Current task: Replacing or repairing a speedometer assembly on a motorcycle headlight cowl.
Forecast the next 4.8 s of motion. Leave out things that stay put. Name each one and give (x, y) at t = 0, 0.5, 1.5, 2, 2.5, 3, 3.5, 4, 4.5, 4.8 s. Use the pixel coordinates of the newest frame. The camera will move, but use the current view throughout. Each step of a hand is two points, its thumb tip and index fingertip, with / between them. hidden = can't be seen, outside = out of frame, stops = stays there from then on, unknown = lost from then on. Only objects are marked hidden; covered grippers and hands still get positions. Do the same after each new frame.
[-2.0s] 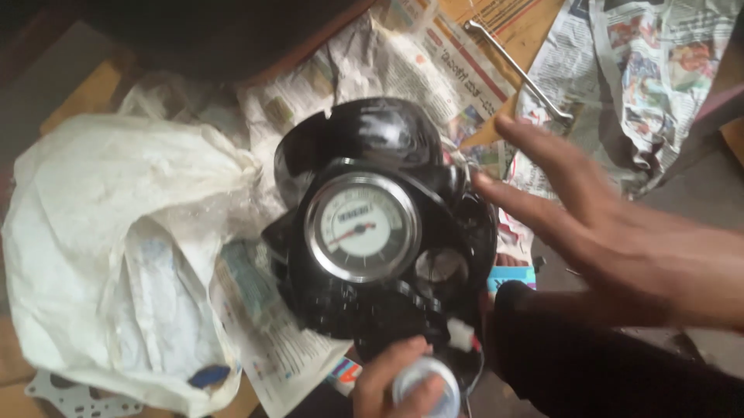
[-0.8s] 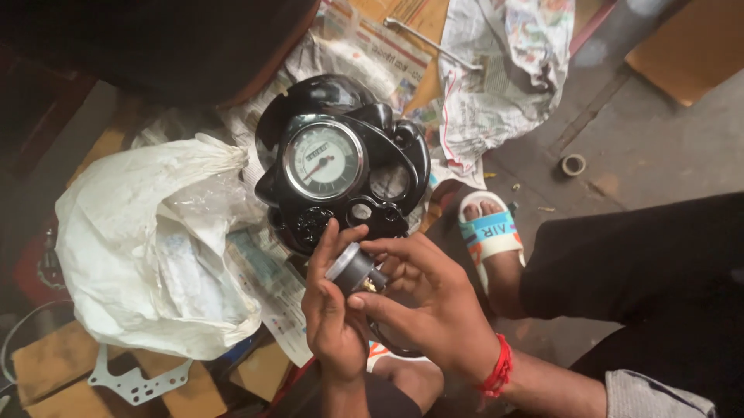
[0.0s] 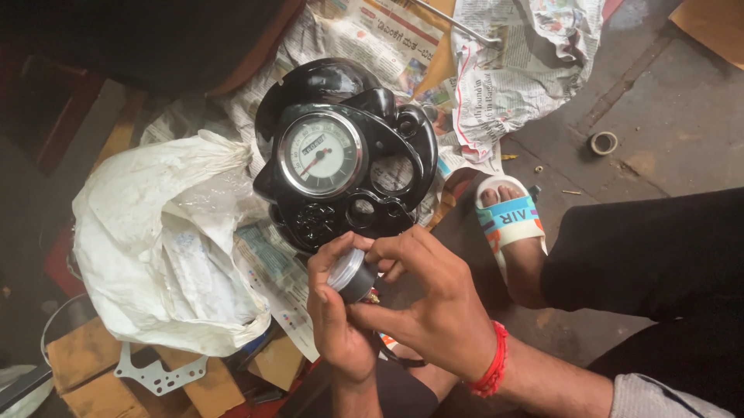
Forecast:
small round gauge with cable: (352, 276) (354, 275) (346, 277) (347, 279) (351, 277) (342, 296) (342, 297) stops
black rubber ring: (359, 282) (360, 283) (352, 284) (354, 288) (361, 291) (342, 316) (344, 311) (338, 309) (340, 312) (344, 318)
translucent plastic gauge cap: (345, 268) (348, 267) (340, 270) (343, 272) (347, 271) (341, 288) (339, 286) (332, 287) (336, 291) (335, 292)
left hand: (314, 287)/(349, 238) (313, 286)/(359, 248) (304, 293)/(352, 245) (307, 294)/(353, 248) (313, 293)/(352, 250) (339, 355)/(321, 301) (371, 321)/(303, 313) (358, 321)/(288, 314) (364, 329)/(294, 311) (369, 318)/(312, 318)
right hand: (360, 308)/(369, 250) (361, 303)/(370, 253) (352, 304)/(368, 258) (356, 303)/(371, 262) (359, 306)/(374, 264) (370, 304)/(364, 276) (375, 287)/(370, 273) (373, 279)/(369, 270) (375, 283)/(367, 276) (368, 288)/(359, 279)

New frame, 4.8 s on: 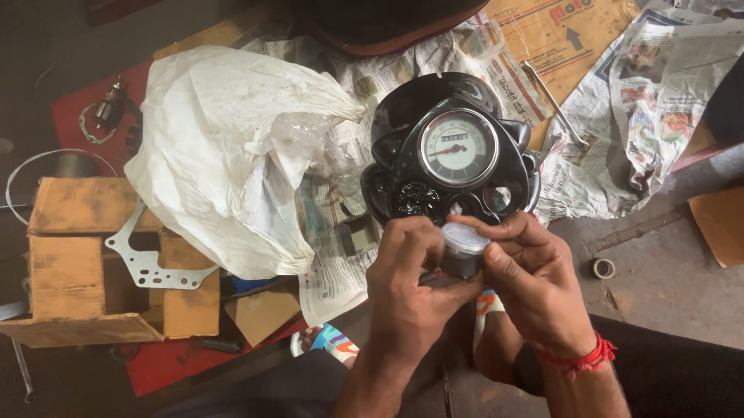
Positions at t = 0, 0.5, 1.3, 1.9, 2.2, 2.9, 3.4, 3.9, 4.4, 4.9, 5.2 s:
small round gauge with cable: (464, 246) (464, 243) (444, 246) (442, 246) (444, 242) (445, 253) (455, 240) (458, 242) (464, 239) (465, 228) (467, 226)
black rubber ring: (462, 262) (456, 259) (444, 256) (442, 254) (440, 250) (441, 259) (438, 278) (379, 331) (397, 307) hidden hidden
translucent plastic gauge cap: (465, 238) (469, 236) (448, 235) (441, 230) (446, 224) (449, 235) (449, 223) (454, 221) (461, 221) (460, 211) (461, 211)
left hand: (485, 272)/(447, 246) (480, 270)/(452, 241) (468, 269)/(434, 235) (457, 265)/(434, 234) (454, 266)/(435, 224) (476, 275)/(438, 241) (475, 277)/(449, 247) (430, 309)/(393, 291) (438, 300)/(404, 238) (417, 287)/(399, 244) (386, 243)/(363, 211)
right hand: (495, 248)/(488, 239) (478, 250)/(483, 236) (453, 248)/(445, 224) (453, 242)/(443, 224) (455, 235)/(441, 218) (463, 243)/(443, 220) (471, 233)/(447, 212) (475, 228)/(452, 209) (480, 217)/(453, 209) (484, 205)/(455, 199) (485, 207)/(455, 200)

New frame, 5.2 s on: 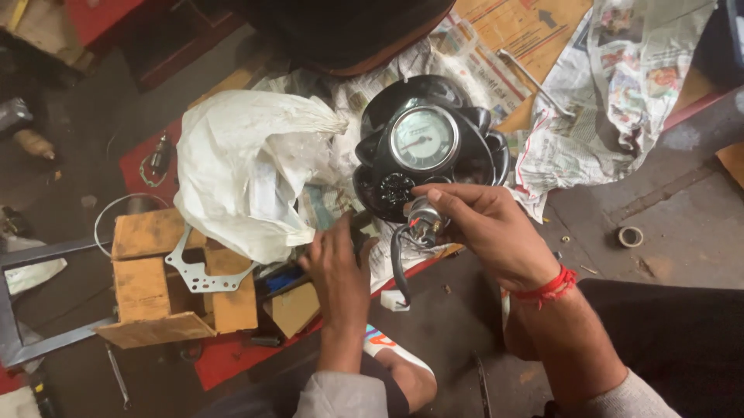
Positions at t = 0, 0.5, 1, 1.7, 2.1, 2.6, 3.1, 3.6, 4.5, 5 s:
black headlight cowl with speedometer: (429, 146) (429, 146) (422, 162) (429, 156) (438, 149) (442, 148) (444, 143) (443, 140) (440, 143) (437, 144)
small round gauge with cable: (425, 217) (422, 222) (416, 241) (533, 297) (511, 144) (454, 133) (469, 141) (465, 164) (453, 171) (461, 168)
translucent plastic gauge cap: (418, 204) (418, 208) (413, 224) (533, 297) (514, 134) (454, 128) (473, 136) (467, 161) (453, 171) (461, 168)
left hand: (372, 243)/(345, 218) (379, 232)/(350, 199) (448, 223)/(364, 195) (470, 219)/(356, 190) (470, 220)/(357, 188) (462, 216)/(353, 187) (467, 215)/(355, 182) (465, 215)/(358, 179) (467, 212)/(360, 176) (478, 214)/(366, 172)
right hand: (435, 198)/(414, 196) (433, 203)/(412, 199) (425, 219)/(404, 215) (551, 339)/(562, 219) (522, 166)/(514, 72) (471, 155)/(438, 100) (495, 170)/(458, 144) (486, 198)/(445, 174) (477, 203)/(439, 152) (487, 196)/(447, 159)

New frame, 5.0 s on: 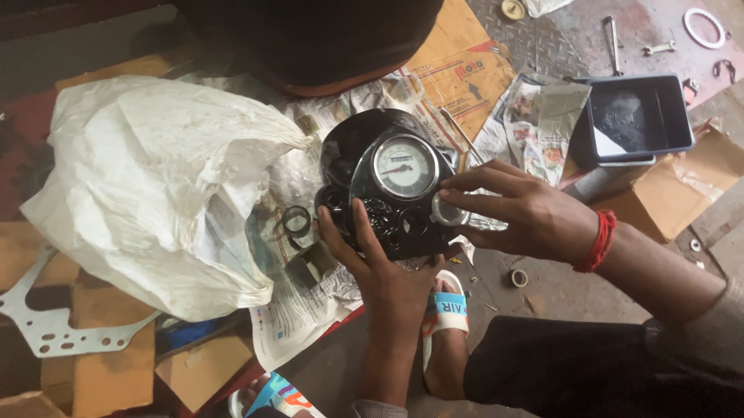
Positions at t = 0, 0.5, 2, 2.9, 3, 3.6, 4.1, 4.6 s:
black headlight cowl with speedometer: (387, 183) (395, 181) (403, 181) (408, 180) (409, 179) (420, 184) (422, 184) (442, 187)
small round gauge with cable: (450, 208) (452, 204) (456, 205) (454, 206) (455, 203) (465, 200) (458, 197) (460, 214)
translucent plastic gauge cap: (450, 208) (452, 204) (456, 205) (454, 206) (455, 203) (465, 200) (458, 197) (460, 214)
left hand: (453, 255)/(356, 199) (454, 252)/(361, 198) (456, 249)/(377, 199) (462, 245)/(378, 196) (464, 243)/(378, 196) (460, 239)/(385, 192) (452, 242)/(432, 186) (458, 255)/(449, 202)
right hand: (469, 238)/(441, 197) (468, 244)/(445, 202) (462, 242)/(449, 198) (475, 224)/(454, 197) (474, 225)/(454, 198) (473, 223)/(468, 196) (470, 216)/(475, 163) (478, 237)/(493, 221)

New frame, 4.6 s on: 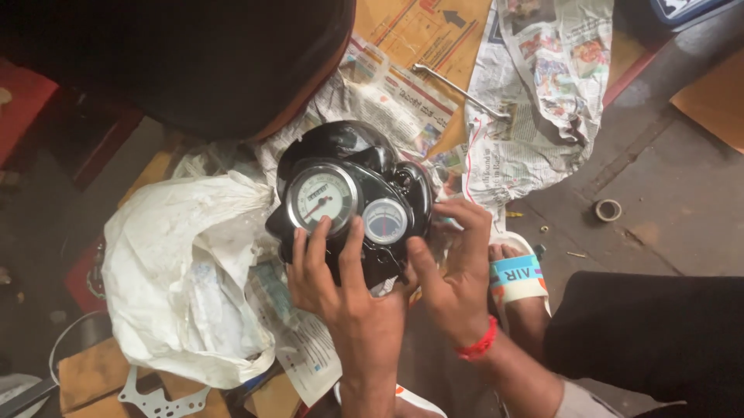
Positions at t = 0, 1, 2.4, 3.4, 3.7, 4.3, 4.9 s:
black headlight cowl with speedometer: (351, 201) (311, 226) (306, 240) (305, 227) (304, 222) (299, 222) (292, 225)
small round gauge with cable: (385, 221) (369, 231) (368, 240) (378, 226) (377, 223) (379, 218) (344, 214)
translucent plastic gauge cap: (385, 221) (408, 199) (419, 189) (429, 185) (428, 183) (433, 178) (453, 181)
left hand: (410, 260)/(355, 221) (412, 270)/(322, 237) (404, 293)/(316, 239) (393, 236)/(345, 233) (392, 234)/(348, 235) (388, 234)/(348, 235) (371, 229)/(327, 218)
right hand: (414, 239)/(430, 212) (392, 254)/(349, 214) (392, 272)/(328, 247) (390, 216)/(336, 228) (378, 216)/(344, 221) (385, 208)/(354, 213) (417, 221)/(402, 208)

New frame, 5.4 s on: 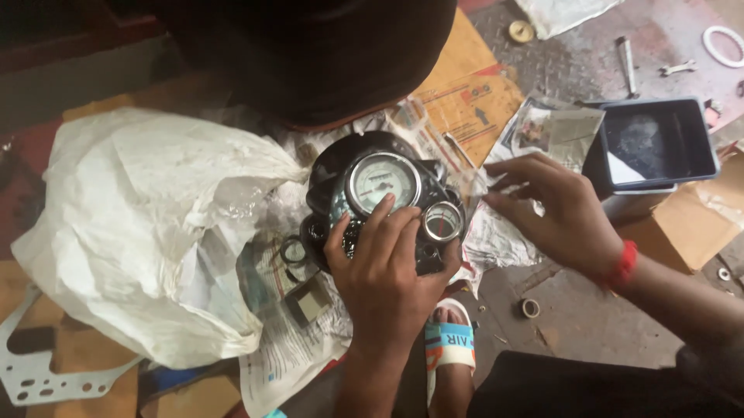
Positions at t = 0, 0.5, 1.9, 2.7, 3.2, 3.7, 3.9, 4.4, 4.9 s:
black headlight cowl with speedometer: (384, 203) (373, 201) (430, 210) (433, 213) (431, 211) (424, 210) (417, 208) (409, 203) (402, 204)
small round gauge with cable: (442, 222) (435, 223) (454, 235) (450, 243) (449, 246) (451, 248) (449, 247) (443, 242) (440, 246)
translucent plastic gauge cap: (474, 182) (453, 197) stops
left hand: (449, 238)/(417, 222) (443, 237)/(410, 211) (489, 258)/(451, 228) (485, 273)/(462, 228) (490, 281)/(460, 230) (468, 278)/(461, 226) (469, 271)/(458, 222) (465, 250)/(444, 216) (455, 252)/(444, 213)
right hand: (488, 206)/(484, 169) (444, 243)/(443, 220) (463, 276)/(456, 266) (470, 260)/(461, 279) (469, 262)/(447, 265) (470, 242)/(444, 236) (464, 246)/(436, 243) (471, 249)/(435, 239) (467, 264)/(431, 246)

